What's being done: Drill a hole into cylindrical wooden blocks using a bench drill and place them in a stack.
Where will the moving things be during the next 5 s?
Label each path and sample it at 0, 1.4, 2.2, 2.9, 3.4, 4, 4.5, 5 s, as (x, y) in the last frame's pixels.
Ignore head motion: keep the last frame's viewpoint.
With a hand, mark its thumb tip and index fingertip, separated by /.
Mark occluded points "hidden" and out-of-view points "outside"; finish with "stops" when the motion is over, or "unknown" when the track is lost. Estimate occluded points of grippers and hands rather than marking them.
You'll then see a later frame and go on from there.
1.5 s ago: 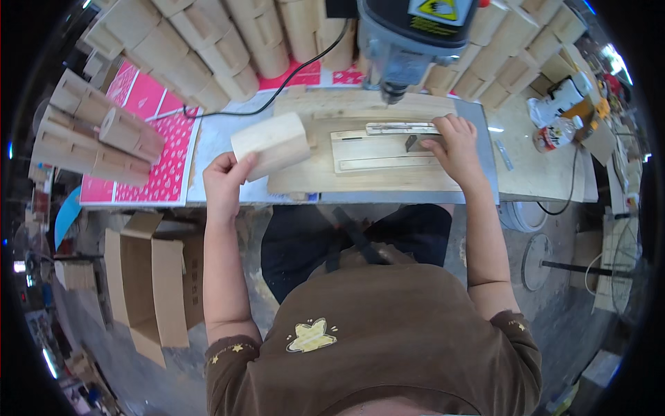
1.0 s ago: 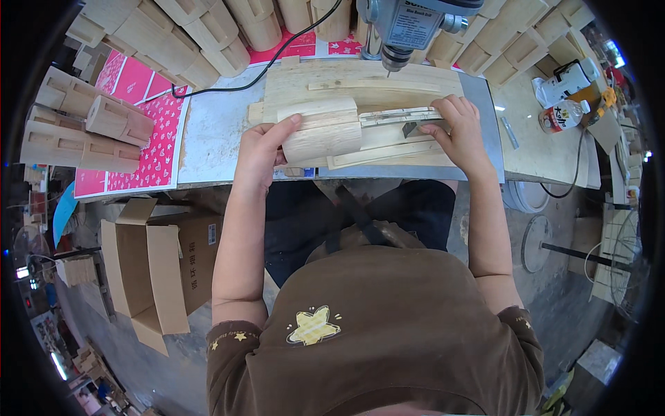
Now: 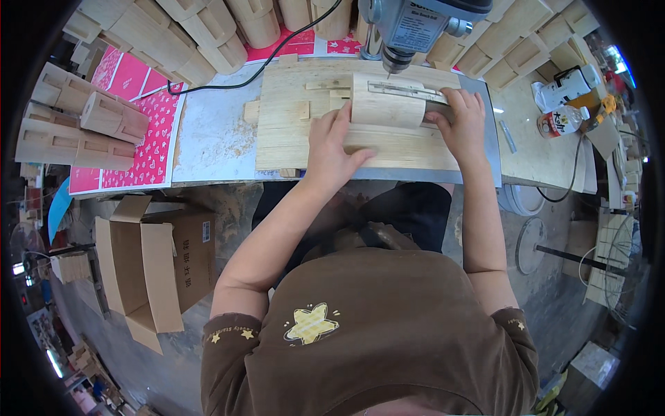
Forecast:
cylindrical wooden block: (388, 103) (359, 96) (387, 98) (384, 98) (393, 96) (210, 102) (173, 137) (83, 97)
wooden drilling jig: (400, 112) (391, 106) (416, 107) (413, 107) (420, 107) (397, 148) (393, 142) (394, 140)
metal drill feed lever: hidden (462, 57) (493, 10) (468, 54) (480, 26) hidden hidden hidden
left hand: (370, 150)/(350, 105) (340, 130)/(330, 96) (367, 129)/(357, 97) (365, 128)/(355, 98) (370, 126)/(358, 98) (190, 118)/(178, 112) (179, 146)/(150, 143) (86, 98)/(61, 110)
right hand: (430, 112)/(440, 91) (450, 90)/(447, 81) outside (472, 82)/(470, 77) (469, 18)/(469, 12) (447, 149)/(449, 135) (445, 148)/(445, 133) (442, 151)/(446, 136)

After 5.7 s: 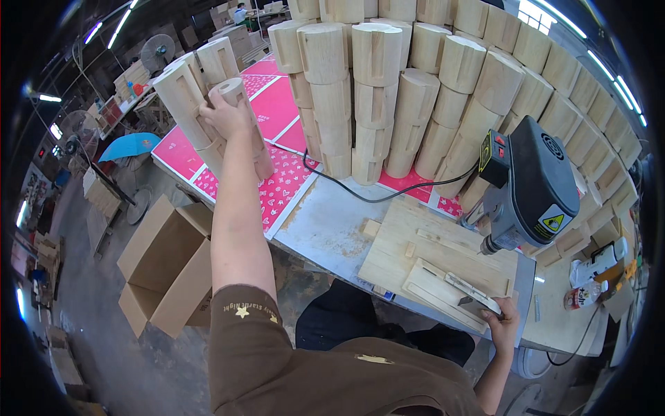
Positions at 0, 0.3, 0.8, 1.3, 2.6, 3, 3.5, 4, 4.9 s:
cylindrical wooden block: hidden hidden (338, 2) (406, 39) (459, 279) (450, 254) (451, 256) (449, 255) (466, 261)
wooden drilling jig: (451, 293) (450, 291) (451, 295) (452, 296) (470, 292) (463, 267) (467, 271) (465, 269) (481, 275)
left hand: (244, 98)/(216, 89) (271, 78)/(233, 70) outside (455, 38)/outside (437, 297)/(437, 267) (426, 273)/(427, 247) (424, 274)/(428, 248) (422, 273)/(426, 247) (440, 277)/(444, 252)
right hand: (483, 314)/(490, 303) (483, 312)/(490, 301) (480, 315)/(487, 303) (485, 319)/(489, 306) (493, 293)/(502, 279) (487, 270)/(496, 256) (578, 171)/(573, 161) (531, 270)/(531, 266) (575, 169)/(565, 169)

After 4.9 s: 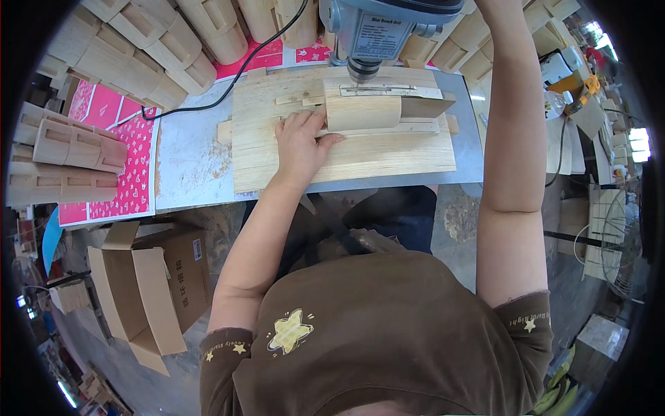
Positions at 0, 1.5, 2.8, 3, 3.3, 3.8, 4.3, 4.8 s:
cylindrical wooden block: (363, 105) (355, 107) (355, 117) (340, 102) (334, 105) (333, 106) (332, 106) (362, 104)
wooden drilling jig: (391, 113) (382, 112) (374, 125) (361, 110) (362, 113) (365, 114) (364, 114) (389, 112)
metal drill feed lever: hidden hidden hidden hidden hidden (460, 31) (434, 59) (434, 59)
left hand: (339, 139)/(328, 108) (338, 136)/(325, 115) (343, 171)/(314, 122) (326, 144)/(301, 108) (316, 144)/(299, 112) (314, 143)/(299, 113) (316, 142)/(301, 111) (340, 138)/(324, 105)
right hand: outside (410, 88)/(413, 74) (404, 121)/(408, 98) (390, 107)/(393, 76) (451, 45)/(473, 24) (488, 16)/(479, 18) (428, 93)/(427, 90) outside

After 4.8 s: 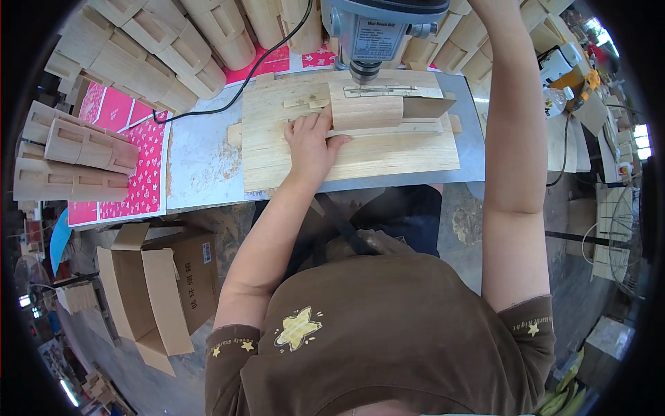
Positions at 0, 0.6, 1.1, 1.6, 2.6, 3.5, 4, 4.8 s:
cylindrical wooden block: (367, 106) (367, 107) (369, 106) (353, 108) (350, 132) (336, 108) (335, 109) (357, 106)
wooden drilling jig: (393, 113) (393, 114) (396, 113) (390, 113) (381, 138) (365, 115) (366, 115) (384, 113)
metal drill feed lever: (432, 58) (431, 58) hidden hidden hidden hidden (444, 35) outside
left hand: (347, 140)/(331, 107) (347, 139)/(332, 106) (350, 138)/(334, 108) (333, 139)/(321, 117) (330, 142)/(318, 141) (324, 145)/(306, 112) (321, 146)/(307, 112) (337, 142)/(322, 107)
right hand: outside (417, 96)/(417, 92) outside (407, 123)/(414, 90) (397, 132)/(400, 113) (484, 11)/outside (467, 29)/(464, 31) outside

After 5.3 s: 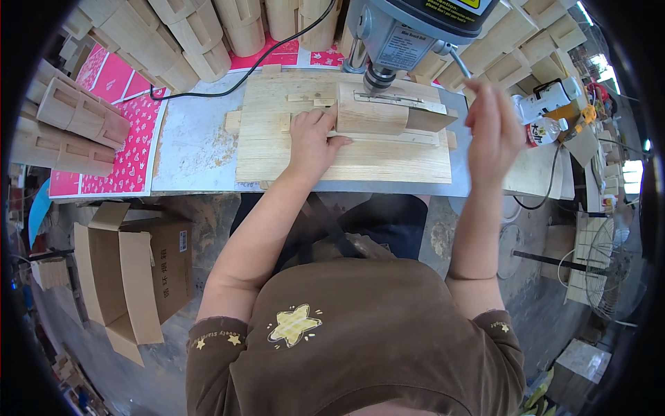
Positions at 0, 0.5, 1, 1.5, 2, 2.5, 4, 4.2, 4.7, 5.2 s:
cylindrical wooden block: (372, 109) (375, 109) (377, 109) (285, 120) (286, 136) (153, 159) hidden (43, 88) hidden hidden
wooden drilling jig: (397, 120) (399, 120) (401, 120) (379, 129) (361, 140) (370, 146) (372, 143) (374, 145) (344, 139) hidden
metal drill feed lever: (460, 63) (463, 68) (468, 46) hidden hidden hidden hidden hidden hidden hidden
left hand: (346, 142)/(339, 105) (346, 143)/(339, 105) (353, 138)/(339, 107) (269, 131)/(256, 125) (263, 122)/(258, 136) (175, 164)/(151, 157) unknown
right hand: (476, 84)/(461, 83) (484, 91)/(467, 84) (470, 29)/(460, 31) (417, 129)/(425, 112) (402, 138)/(409, 119) (413, 142)/(421, 123) (414, 148)/(423, 127) (415, 150)/(424, 130) (384, 148)/(391, 120) (120, 102)/(133, 98)

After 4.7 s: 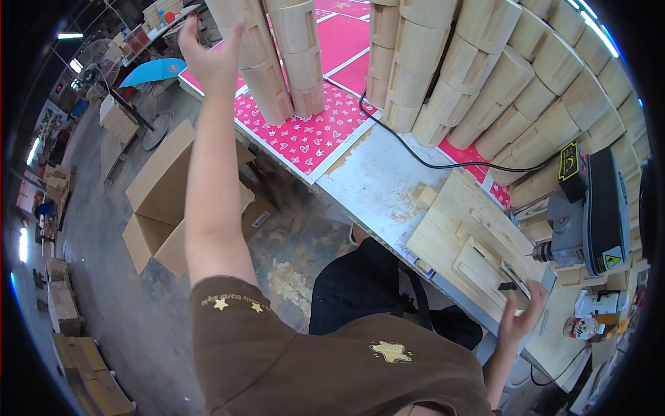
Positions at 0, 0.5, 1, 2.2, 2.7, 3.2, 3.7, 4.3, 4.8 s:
bunch of stacked wooden block columns: (274, 47) (274, 47) (276, 47) (278, 45) (280, 44) (280, 42) (279, 40) (278, 32) (284, 35)
left hand: (249, 24)/(194, 20) (234, 99)/(241, 96) (240, 98)/(249, 89) (280, 111)/(260, 91) (280, 95)/(260, 78) (277, 76)/(266, 64) (279, 77)/(257, 64) (282, 86)/(261, 70) (285, 74)/(267, 61)
right hand: (505, 294)/(523, 280) (346, 93)/(346, 96) (331, 67)/(314, 72) (303, 112)/(312, 85) (300, 99)/(310, 72) (296, 85)/(306, 57) (295, 89)/(320, 61) (297, 89)/(322, 66) (297, 79)/(325, 59)

